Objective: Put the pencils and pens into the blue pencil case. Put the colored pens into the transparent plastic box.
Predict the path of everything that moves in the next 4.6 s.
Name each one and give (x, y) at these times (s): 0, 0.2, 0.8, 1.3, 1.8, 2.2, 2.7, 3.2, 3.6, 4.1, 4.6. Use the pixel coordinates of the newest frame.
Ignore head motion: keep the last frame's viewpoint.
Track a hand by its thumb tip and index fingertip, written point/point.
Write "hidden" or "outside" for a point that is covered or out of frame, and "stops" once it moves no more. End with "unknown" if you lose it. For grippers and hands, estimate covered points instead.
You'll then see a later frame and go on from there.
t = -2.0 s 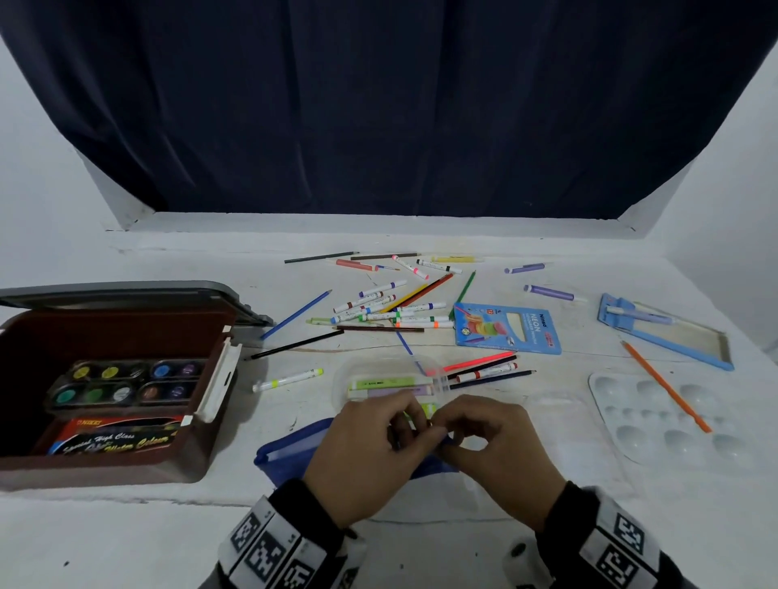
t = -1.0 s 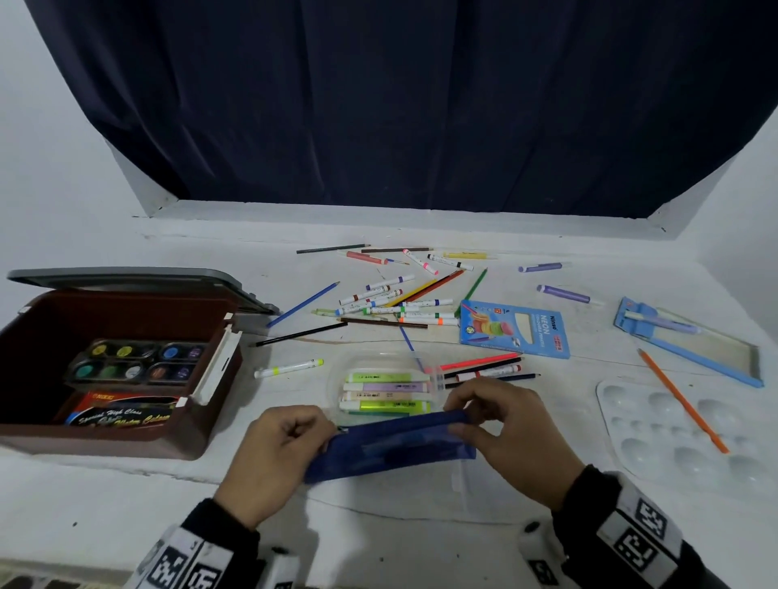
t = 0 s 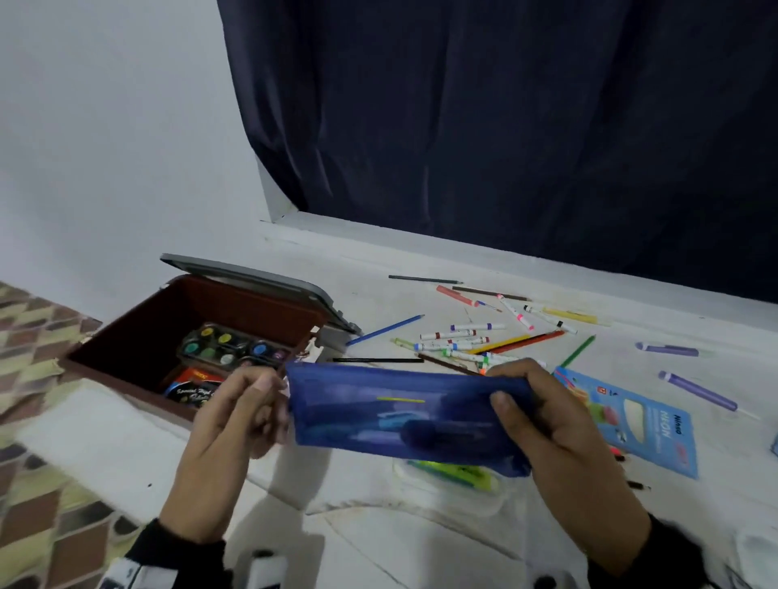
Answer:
blue mesh pencil case: (411, 417) (342, 363) (235, 340) stops
white marker with light blue ends: (447, 335) (447, 335) (447, 335) (447, 335) (447, 335) (447, 335) (447, 335) (447, 335) (457, 334) (463, 323) (532, 415)
white marker with red ends: (573, 463) (573, 463) (573, 463) (573, 463) (573, 463) (573, 463) (573, 463) (558, 459) (561, 460) (589, 414) (669, 519)
left hand: (269, 388)/(284, 398) (188, 330)/(208, 346) (145, 312)/(185, 314) (161, 325)/(191, 331) (206, 337)/(234, 330) (375, 422)/(383, 407) (460, 403)/(454, 393) (450, 343)/(445, 337) (436, 341)/(434, 334) (452, 323)/(454, 325) (571, 451)/(537, 425)
right hand: (497, 398)/(482, 403) (401, 343)/(382, 345) (271, 343)/(242, 347) (250, 353)/(264, 360) (284, 380)/(283, 340) (469, 469)/(466, 444) (619, 466)/(610, 452) (592, 448)/(583, 453) (586, 451)/(578, 455) (595, 428)/(603, 432) (648, 529)/(656, 445)

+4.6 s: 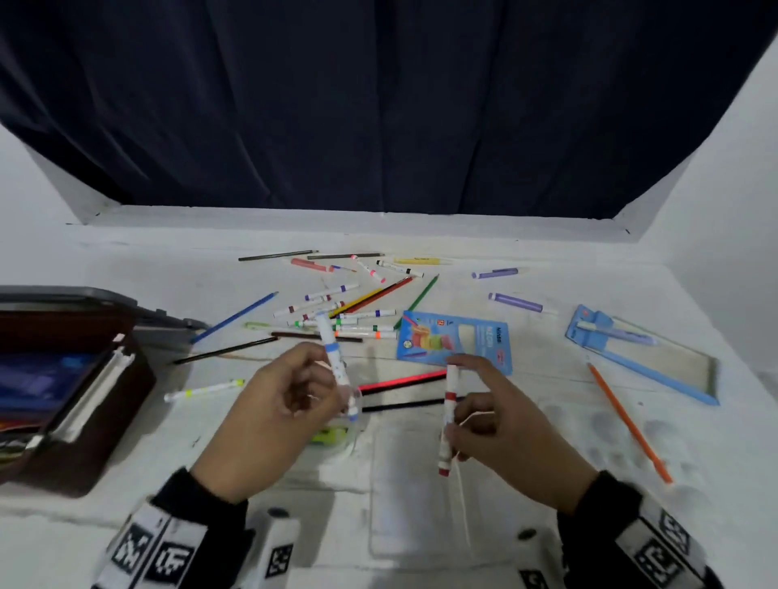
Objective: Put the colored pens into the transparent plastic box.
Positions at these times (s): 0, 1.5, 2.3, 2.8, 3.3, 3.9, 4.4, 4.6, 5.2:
white marker with light blue ends: (337, 364) (379, 498) (378, 499) (379, 510) stops
white marker with red ends: (449, 419) (393, 498) stops
white marker with light green ends: (346, 322) (346, 322) (346, 322) (346, 322) (346, 322) (336, 323) (323, 246) (330, 272) (397, 501)
white marker with orange ends: (368, 334) (368, 334) (368, 334) (368, 334) (368, 334) (366, 335) (397, 290) (426, 309) (427, 497)
left hand: (360, 388)/(337, 372) (386, 533)/(382, 462) (389, 537)/(383, 464) (329, 393)/(319, 372) (315, 315)/(313, 306) (323, 331)/(328, 321) (329, 255)/(322, 199) (336, 286)/(318, 218) (404, 509)/(409, 443)
right hand: (444, 432)/(440, 360) (383, 537)/(388, 461) (388, 535)/(394, 476) (388, 401)/(396, 399) (388, 323)/(387, 323) (392, 330)/(390, 331) (402, 286)/(407, 284) (437, 292)/(428, 285) (424, 455)/(423, 441)

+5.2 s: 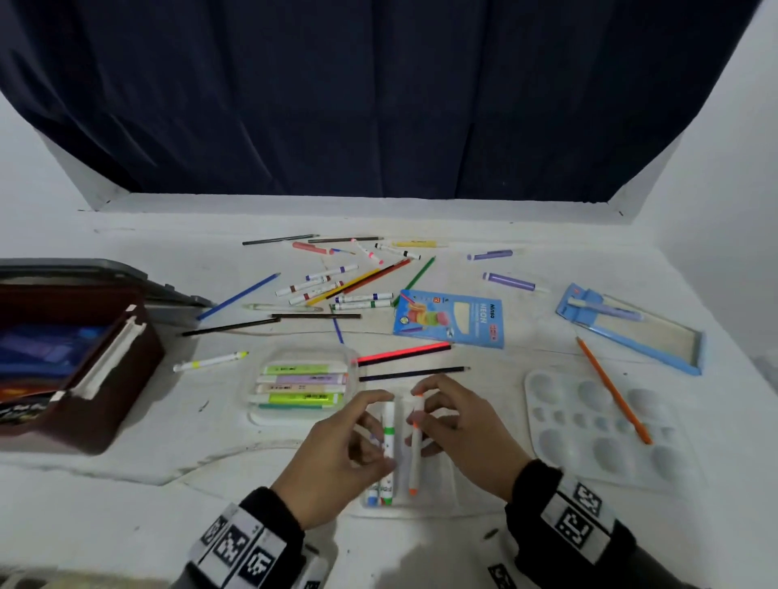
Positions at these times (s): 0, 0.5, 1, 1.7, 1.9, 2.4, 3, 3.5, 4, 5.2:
white marker with light green ends: (388, 452) (397, 462) (398, 462) (398, 461) (399, 462) (401, 474) stops
white marker with orange ends: (416, 447) (410, 459) (411, 461) (410, 460) (410, 460) (414, 474) stops
white marker with brown ends: (301, 285) (301, 285) (301, 285) (301, 285) (301, 285) (301, 285) (301, 285) (308, 280) (301, 219) (418, 451)
white marker with dark blue ends: (365, 298) (365, 298) (365, 298) (365, 298) (365, 298) (365, 298) (365, 298) (363, 294) (391, 249) (437, 456)
left hand: (395, 460)/(400, 400) (409, 465)/(405, 404) (404, 475)/(406, 408) (398, 477)/(402, 411) (398, 477)/(399, 412) (338, 320)/(327, 331) (291, 281)/(285, 277) (288, 281)/(282, 281) (286, 219)/(284, 210) (417, 420)/(419, 399)
right hand: (414, 413)/(414, 400) (410, 435)/(407, 405) (405, 478)/(408, 414) (406, 479)/(407, 418) (408, 482)/(406, 414) (398, 352)/(397, 345) (372, 283)/(371, 282) (384, 285)/(381, 287) (408, 249)/(404, 244) (430, 429)/(425, 410)

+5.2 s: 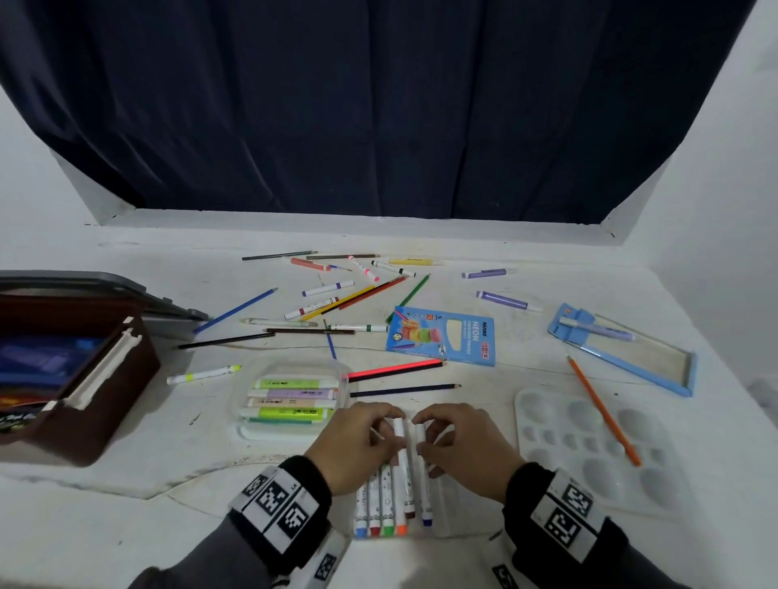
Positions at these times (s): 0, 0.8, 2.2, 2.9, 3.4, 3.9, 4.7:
white marker with brown ends: (405, 468) (411, 484) (418, 507) stops
white marker with dark blue ends: (423, 474) (424, 484) (430, 505) stops
white marker with crimson ends: (311, 308) (311, 308) (311, 308) (316, 304) (313, 299) (320, 224) (447, 458)
white marker with dark green ends: (359, 328) (359, 328) (359, 328) (354, 328) (354, 320) (405, 272) (479, 461)
left hand: (404, 437)/(407, 415) (418, 495)/(409, 429) (355, 372)/(348, 364) (304, 310)/(299, 307) (299, 300)/(293, 297) (318, 225)/(320, 217) (437, 434)/(447, 412)
right hand: (418, 446)/(413, 426) (415, 503)/(413, 433) (405, 377)/(401, 367) (376, 321)/(376, 316) (374, 318)/(374, 313) (414, 251)/(407, 246) (467, 421)/(470, 417)

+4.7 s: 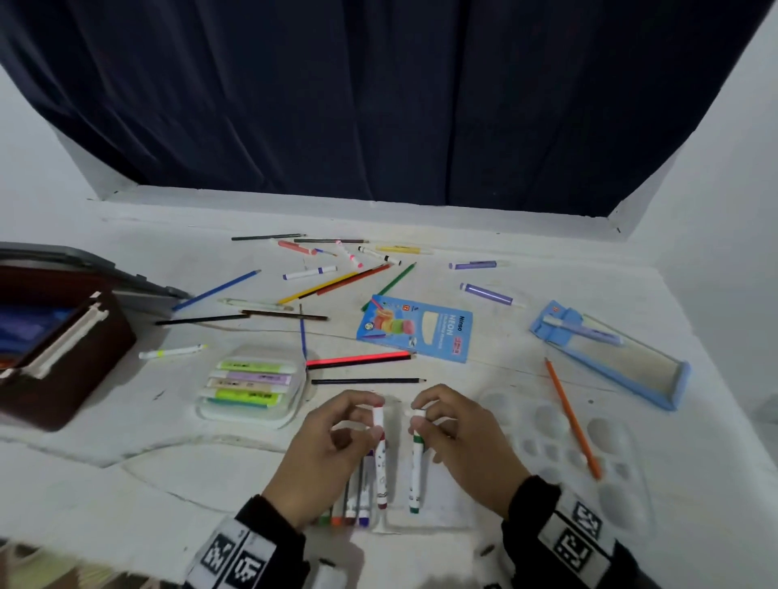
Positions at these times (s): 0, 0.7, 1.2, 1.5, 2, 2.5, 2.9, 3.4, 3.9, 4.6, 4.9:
white marker with crimson ends: (381, 457) (396, 476) stops
white marker with dark green ends: (417, 461) (414, 476) (406, 479) stops
white marker with yellow ends: (171, 352) (171, 352) (171, 352) (171, 352) (171, 352) (171, 352) (171, 352) (171, 352) (188, 353) (168, 234) (238, 297)
white marker with purple ends: (309, 272) (309, 272) (309, 272) (309, 272) (309, 272) (309, 272) (309, 272) (309, 272) (303, 273) (290, 230) (403, 312)
left hand: (379, 431)/(388, 409) (404, 465)/(406, 424) (405, 494)/(411, 423) (401, 499)/(406, 427) (400, 499)/(404, 429) (415, 462)/(399, 411) (345, 343)/(329, 339) (190, 340)/(185, 336) (184, 350)/(194, 344) (172, 231)/(179, 229) (257, 304)/(243, 297)
right hand: (414, 419)/(416, 416) (409, 431)/(407, 422) (404, 491)/(402, 428) (402, 498)/(406, 426) (402, 502)/(406, 432) (401, 467)/(400, 412) (387, 360)/(399, 337) (312, 273)/(322, 266) (312, 274)/(309, 272) (296, 235)/(293, 232) (393, 313)/(403, 315)

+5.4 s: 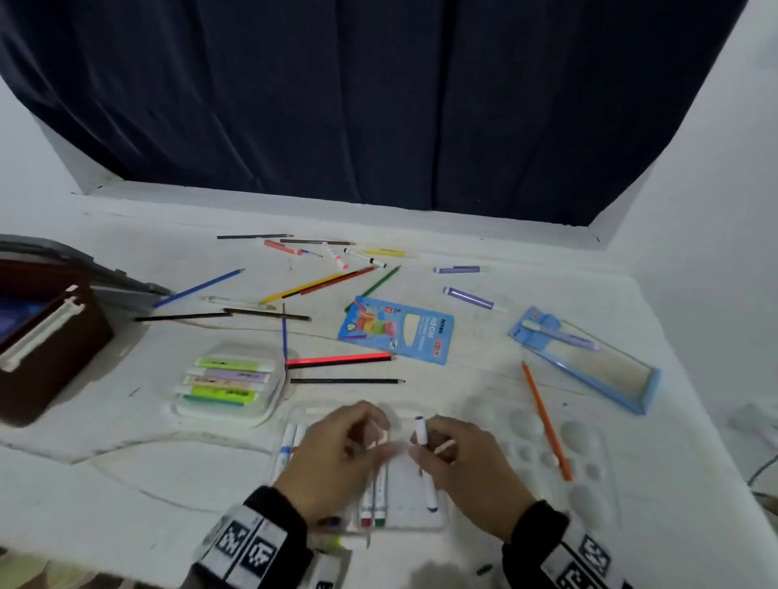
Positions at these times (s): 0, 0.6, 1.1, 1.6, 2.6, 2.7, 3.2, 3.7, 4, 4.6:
white marker with yellow ends: (334, 540) (334, 540) (335, 549) (344, 527) (394, 481) stops
white marker with purple ends: (427, 463) (426, 457) (414, 468) (418, 470) (408, 478) stops
left hand: (401, 443)/(387, 435) (389, 444)/(388, 443) (340, 561)/(343, 541) (350, 538)/(341, 529) (401, 495)/(400, 432) (401, 505)/(404, 428) (399, 506)/(393, 443) (393, 511)/(396, 434) (391, 510)/(395, 440) (394, 509)/(399, 424)
right hand: (411, 445)/(426, 456) (412, 441)/(436, 454) (396, 450)/(416, 460) (405, 448)/(407, 424) (403, 456)/(400, 431) (403, 456)/(401, 432) (398, 486)/(404, 418) (392, 504)/(401, 437) (392, 506)/(406, 442) (400, 448)/(402, 421)

